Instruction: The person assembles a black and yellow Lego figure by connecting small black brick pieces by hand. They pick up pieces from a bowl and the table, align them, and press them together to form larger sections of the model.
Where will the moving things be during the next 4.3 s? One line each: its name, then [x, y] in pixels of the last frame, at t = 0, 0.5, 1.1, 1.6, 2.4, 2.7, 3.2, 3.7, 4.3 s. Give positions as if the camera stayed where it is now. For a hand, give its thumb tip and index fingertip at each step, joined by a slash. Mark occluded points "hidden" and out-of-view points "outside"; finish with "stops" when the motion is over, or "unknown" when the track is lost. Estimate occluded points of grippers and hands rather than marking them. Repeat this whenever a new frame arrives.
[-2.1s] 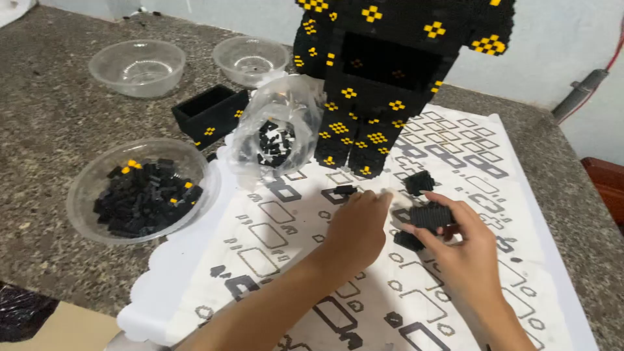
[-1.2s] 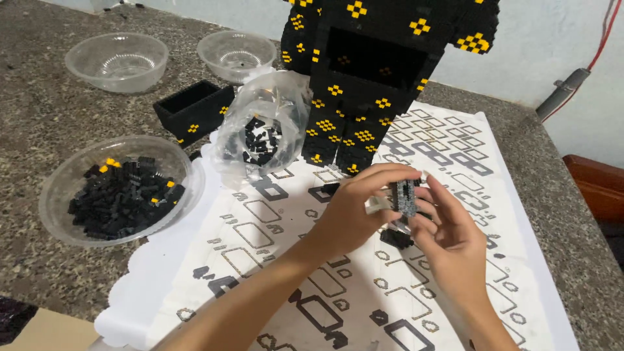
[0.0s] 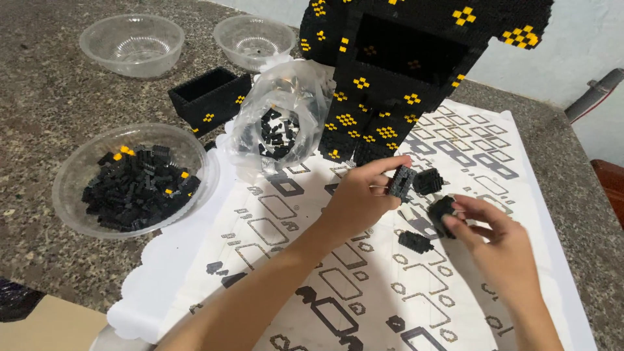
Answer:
small black hollow brick section: [401, 182] [407, 191] [411, 197] [411, 198] [418, 206] [419, 205] [422, 205] [424, 202] [410, 195]
left hand: [393, 203]/[412, 161] [401, 211]/[417, 177] [416, 214]/[425, 179] [428, 215]/[433, 187] [434, 235]/[442, 191] [437, 236]/[441, 189] [424, 230]/[442, 182] [429, 228]/[442, 183] [421, 223]/[422, 187]
right hand: [446, 220]/[452, 200] [436, 226]/[446, 195] [442, 232]/[452, 190] [445, 234]/[454, 189] [447, 241]/[452, 190] [449, 239]/[454, 189] [449, 240]/[456, 190] [464, 231]/[450, 188] [454, 232]/[456, 185]

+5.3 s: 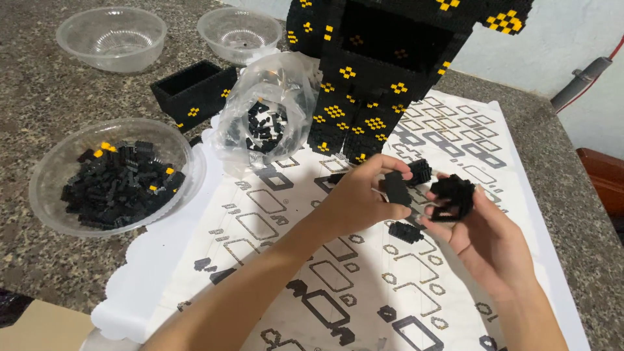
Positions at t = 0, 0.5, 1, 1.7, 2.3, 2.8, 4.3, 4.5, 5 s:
small black hollow brick section: [396, 189] [401, 200] [394, 198] [381, 164] [386, 179] [385, 181] [398, 203] [397, 205] [377, 195]
larger black brick frame section: [451, 198] [437, 209] [433, 215] [433, 205] [428, 208] [424, 208] [433, 205] [433, 205] [451, 201]
left hand: [406, 213]/[408, 180] [412, 203]/[422, 196] [406, 167]/[411, 195] [376, 163]/[382, 154] [384, 167]/[411, 164] [394, 189]/[405, 164] [419, 195]/[422, 192] [419, 189]/[422, 193] [389, 160]/[408, 171]
right hand: [474, 189]/[439, 176] [449, 200]/[442, 202] [447, 192]/[429, 201] [453, 188]/[423, 205] [446, 191]/[420, 200] [445, 195]/[417, 206] [429, 216]/[426, 200] [429, 216]/[426, 198] [444, 209]/[469, 240]

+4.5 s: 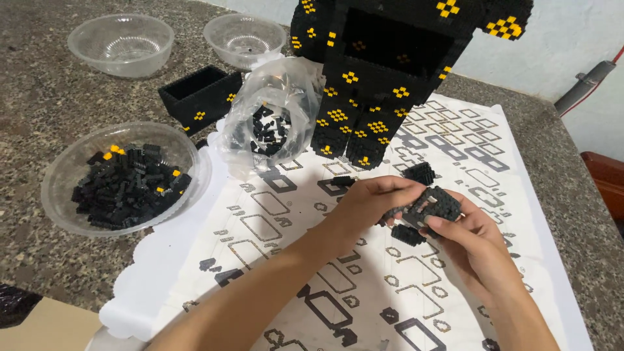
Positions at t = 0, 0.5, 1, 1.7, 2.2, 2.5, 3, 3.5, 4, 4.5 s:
small black hollow brick section: [398, 207] [379, 197] [374, 172] [387, 165] [394, 168] [390, 169] [392, 172] [397, 174] [400, 175] [406, 186]
larger black brick frame section: [434, 208] [452, 203] [460, 201] [464, 196] [457, 199] [458, 199] [459, 200] [455, 198] [454, 200] [444, 201]
left hand: [420, 191]/[423, 195] [390, 163]/[409, 174] [383, 186]/[382, 147] [401, 178]/[395, 145] [405, 190]/[389, 139] [406, 183]/[390, 143] [409, 185]/[402, 149] [411, 189]/[402, 150] [417, 193]/[407, 152] [407, 200]/[414, 175]
right hand: [430, 218]/[427, 200] [445, 211]/[470, 242] [455, 208]/[453, 214] [463, 205]/[488, 224] [450, 208]/[486, 232] [452, 208]/[487, 232] [448, 211]/[476, 228] [446, 209]/[487, 230] [444, 211]/[452, 210] [441, 212]/[440, 197]

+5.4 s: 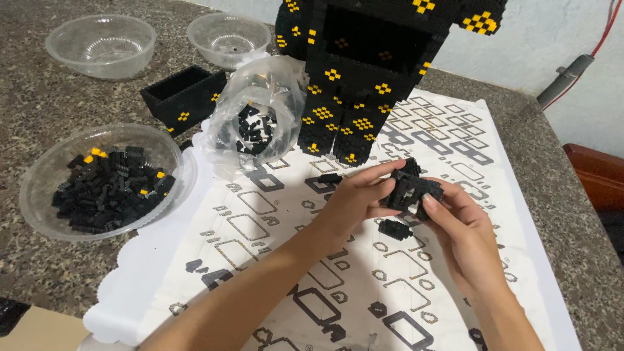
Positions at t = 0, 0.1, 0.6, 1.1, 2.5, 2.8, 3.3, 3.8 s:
larger black brick frame section: [419, 195] [418, 195] [427, 196] [429, 200] [437, 191] [423, 196] stops
right hand: [428, 200]/[423, 185] [426, 199]/[420, 186] [439, 191]/[430, 183] [415, 209]/[422, 192] [439, 191]/[422, 189] [426, 199]/[412, 190] stops

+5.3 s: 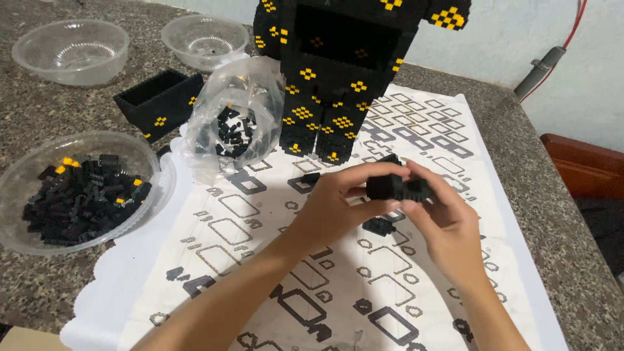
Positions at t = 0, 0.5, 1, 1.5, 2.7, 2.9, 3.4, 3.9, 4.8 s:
small black hollow brick section: [383, 187] [386, 198] [380, 182] [385, 180] [404, 206] [403, 209] [406, 222] [408, 217] [382, 200]
larger black brick frame section: [414, 190] [416, 200] [401, 182] [407, 180] [428, 214] [428, 214] [433, 225] [436, 221] [403, 198]
left hand: [400, 206]/[408, 168] [403, 220]/[412, 187] [384, 178]/[384, 161] [390, 187]/[386, 173] [405, 207]/[420, 191] [402, 213]/[418, 193] [403, 223]/[415, 207] [409, 224]/[422, 199] [386, 180]/[384, 179]
right hand: [405, 203]/[413, 166] [411, 210]/[422, 176] [379, 211]/[391, 172] [395, 196]/[377, 205] [403, 206]/[419, 178] [401, 209]/[414, 180] [394, 213]/[408, 193] [398, 224]/[415, 188] [387, 207]/[383, 194]

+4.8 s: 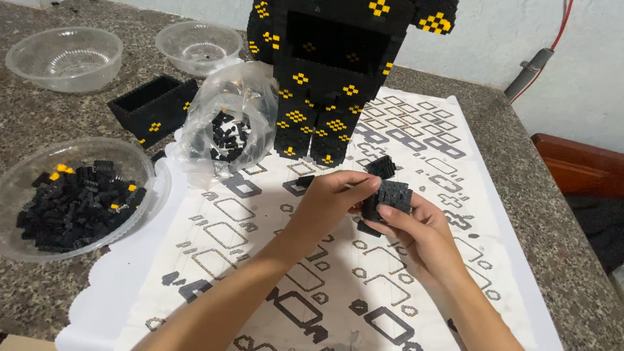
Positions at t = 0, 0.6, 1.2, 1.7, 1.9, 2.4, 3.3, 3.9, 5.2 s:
small black hollow brick section: [375, 201] [399, 197] [380, 200] [371, 209] [372, 211] [373, 215] [386, 189] [383, 194] [386, 189]
larger black brick frame section: [396, 199] [420, 204] [407, 202] [393, 206] [394, 209] [396, 211] [407, 185] [402, 190] [408, 186]
left hand: [379, 182]/[378, 180] [397, 213]/[405, 202] [395, 207]/[396, 189] [386, 192]/[385, 180] [385, 196]/[386, 185] [386, 201]/[388, 191] [382, 188]/[378, 172] [377, 190]/[374, 181] [392, 201]/[392, 175]
right hand: [380, 208]/[377, 195] [392, 205]/[416, 168] [385, 215]/[397, 172] [389, 213]/[376, 201] [384, 215]/[373, 205] [382, 215]/[375, 210] [391, 199]/[386, 191] [390, 201]/[381, 199] [401, 192]/[391, 190]

